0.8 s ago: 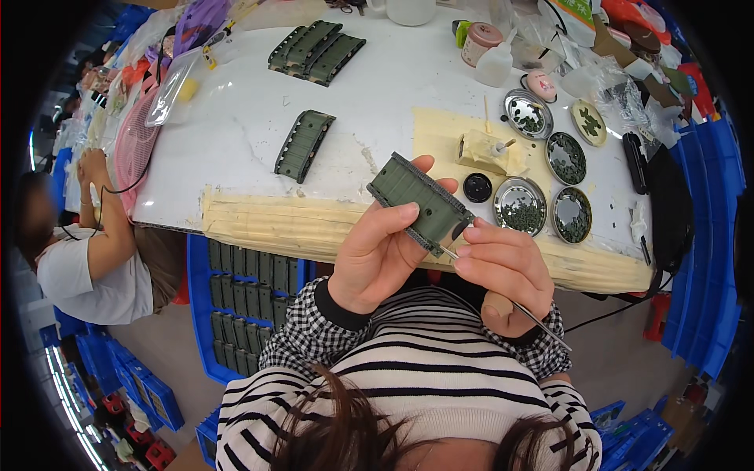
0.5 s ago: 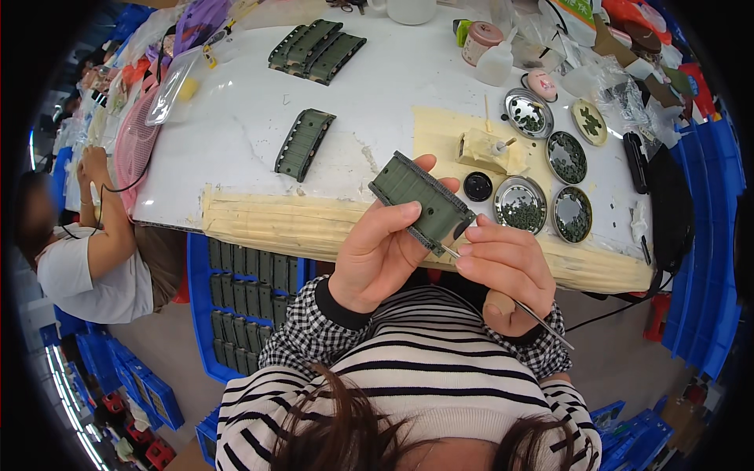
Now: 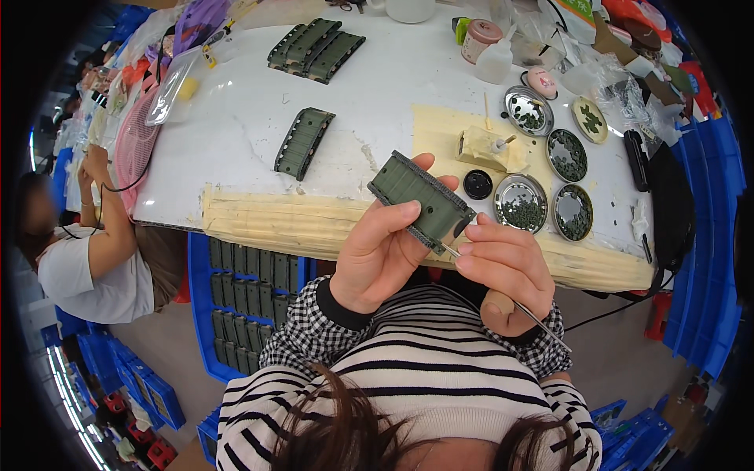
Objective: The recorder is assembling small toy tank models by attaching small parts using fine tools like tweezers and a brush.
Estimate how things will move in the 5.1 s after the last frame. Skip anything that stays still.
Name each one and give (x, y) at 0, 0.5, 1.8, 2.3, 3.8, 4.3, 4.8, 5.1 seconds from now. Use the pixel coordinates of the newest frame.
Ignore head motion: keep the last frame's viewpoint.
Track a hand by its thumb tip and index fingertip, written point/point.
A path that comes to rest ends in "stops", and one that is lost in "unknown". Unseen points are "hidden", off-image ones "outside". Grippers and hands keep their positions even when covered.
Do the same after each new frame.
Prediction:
green toy tank hull: (421, 201) (421, 202) (450, 201) (472, 298) (458, 228) (461, 234) stops
metal tweezers: (509, 297) (509, 298) (534, 265) (578, 268) (534, 264) (523, 266) (519, 279) (570, 262)
left hand: (404, 206)/(425, 160) (406, 207)/(426, 159) (386, 189)/(437, 170) (446, 323)/(477, 279) (459, 256)/(455, 210) stops
right hand: (464, 298)/(459, 256) (464, 302)/(459, 256) (472, 255)/(524, 235) (543, 289)/(549, 242) (513, 216)/(515, 198) (508, 220)/(511, 197) (508, 240)/(498, 204) (536, 228)/(543, 198)

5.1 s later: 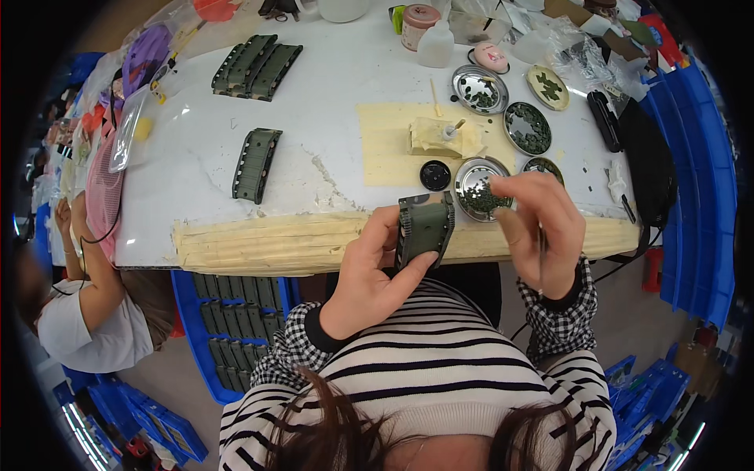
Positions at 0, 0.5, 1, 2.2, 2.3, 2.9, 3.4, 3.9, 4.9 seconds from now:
green toy tank hull: (424, 228) (412, 228) (401, 225) (398, 212) (397, 213) (390, 213) (412, 233) (418, 236) (397, 246)
metal tweezers: (541, 241) (559, 187) (553, 195) (457, 287) (455, 289) (501, 256) (476, 252) (470, 271) (531, 215)
tiny green plastic part: hidden hidden hidden hidden hidden (439, 209) (414, 197) (417, 209) hidden
left hand: (427, 257)/(416, 212) (420, 250)/(411, 207) (412, 242)/(384, 179) (418, 237)/(425, 234) (408, 233)/(419, 234) (404, 232)/(382, 175) (414, 251)/(399, 179) (409, 259)/(407, 190) (380, 218)/(418, 189)
right hand: (500, 211)/(501, 180) (554, 181)/(554, 168) (548, 186)/(549, 177) (441, 245)/(435, 223) (437, 246)/(428, 224) (444, 224)/(448, 205) (434, 211)/(432, 193) (449, 234)/(428, 205) (480, 174)/(472, 159)

